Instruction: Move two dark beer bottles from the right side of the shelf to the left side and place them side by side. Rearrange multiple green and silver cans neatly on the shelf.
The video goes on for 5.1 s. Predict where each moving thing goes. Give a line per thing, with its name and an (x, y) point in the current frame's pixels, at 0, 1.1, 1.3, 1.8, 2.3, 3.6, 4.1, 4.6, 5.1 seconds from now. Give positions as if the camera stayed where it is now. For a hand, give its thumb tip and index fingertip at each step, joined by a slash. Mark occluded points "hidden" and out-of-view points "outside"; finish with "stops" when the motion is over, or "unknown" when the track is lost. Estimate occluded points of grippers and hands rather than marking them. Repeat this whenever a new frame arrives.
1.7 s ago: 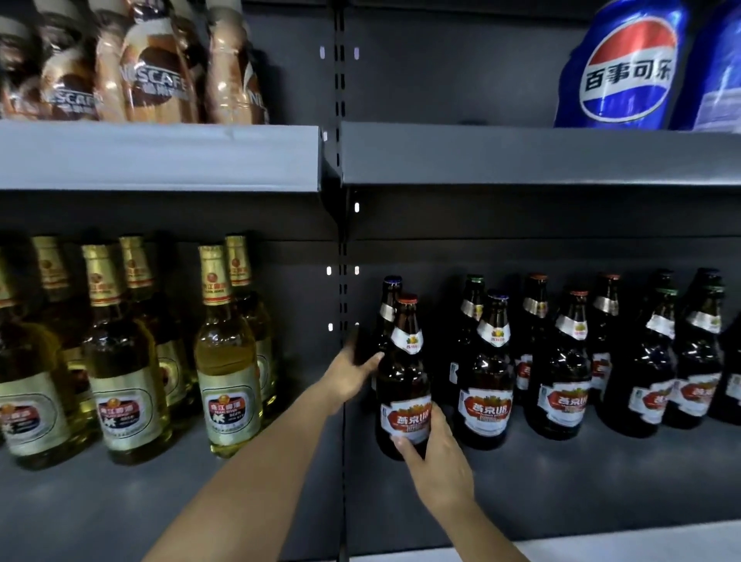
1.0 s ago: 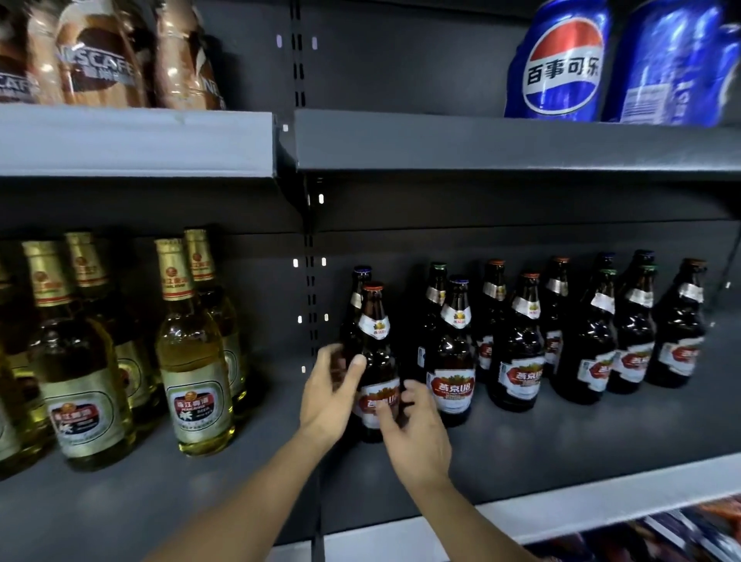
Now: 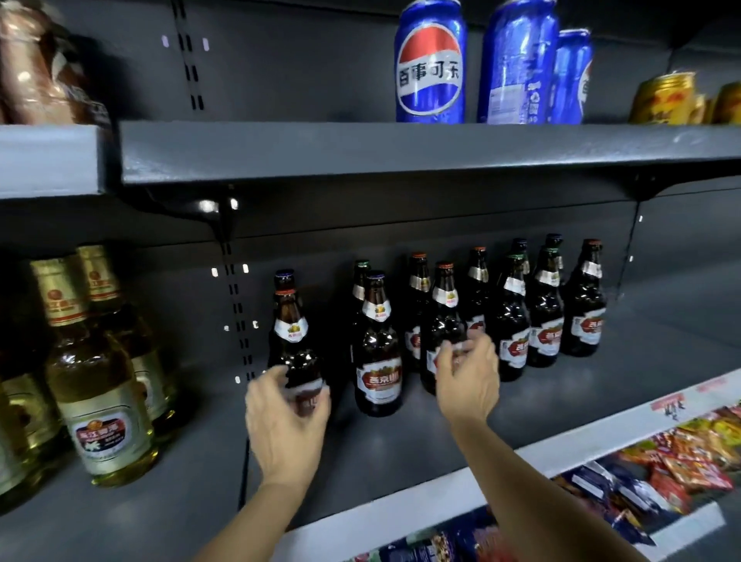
left hand: (322, 393)/(285, 371) (456, 354)/(408, 325) (454, 354)/(408, 324) (455, 354)/(410, 323) (457, 382)/(428, 366) outside outside unknown
right hand: (445, 343)/(465, 335) (490, 331)/(518, 309) (494, 328)/(520, 306) (545, 318)/(558, 294) (541, 342)/(547, 319) outside outside outside outside

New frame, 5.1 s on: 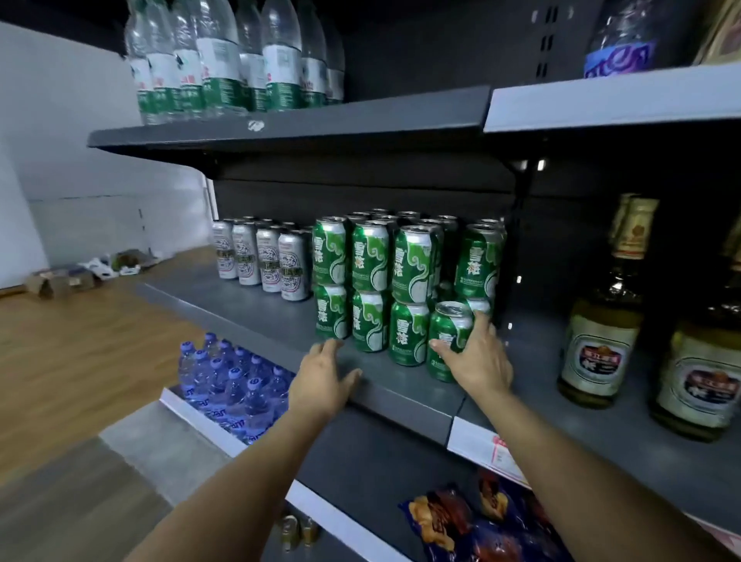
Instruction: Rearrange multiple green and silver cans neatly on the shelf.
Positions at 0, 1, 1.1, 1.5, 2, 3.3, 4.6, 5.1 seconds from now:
silver beer can: (294, 267) (294, 267) (294, 267) (294, 267) (294, 267) (294, 266) (279, 259) (280, 261)
left hand: (356, 367)/(339, 341) (342, 325)/(327, 303) (342, 324)/(327, 303) (342, 325)/(325, 304) (343, 331)/(325, 305) (248, 277)/(240, 263) (256, 274)/(250, 265) (255, 277)/(249, 263)
right hand: (429, 338)/(474, 310) (432, 346)/(480, 316) (433, 346)/(484, 319) (436, 357)/(477, 342) (430, 329)/(471, 314) (275, 280)/(311, 264) (268, 246)/(288, 235) (261, 239)/(281, 224)

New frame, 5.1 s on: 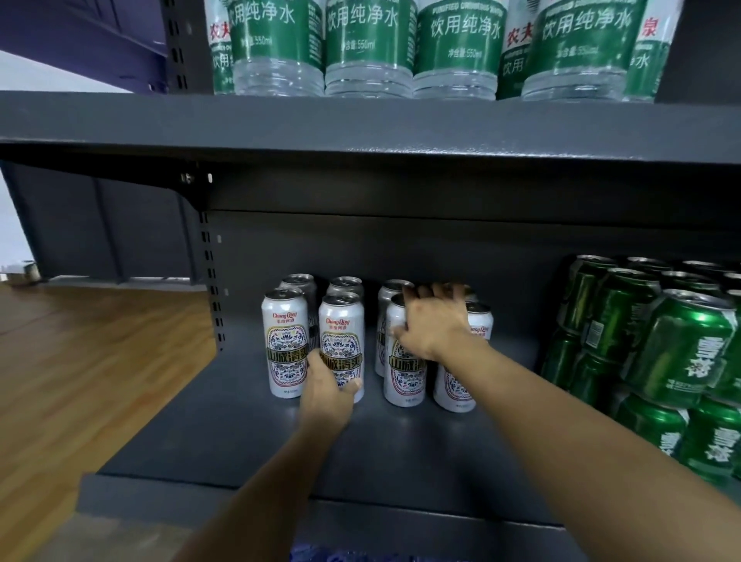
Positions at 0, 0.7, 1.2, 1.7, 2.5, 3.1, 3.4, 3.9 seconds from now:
left hand: (356, 381)/(326, 356) (297, 365)/(263, 355) (309, 375)/(275, 357) (323, 353)/(304, 347) (359, 378)/(327, 343) (355, 380)/(324, 345) (356, 380)/(323, 344) (356, 388)/(323, 357)
right hand: (390, 320)/(406, 287) (385, 318)/(413, 293) (385, 318)/(412, 293) (463, 320)/(488, 302) (430, 304)/(454, 269) (375, 319)/(407, 299) (373, 320)/(405, 293) (390, 309)/(418, 280)

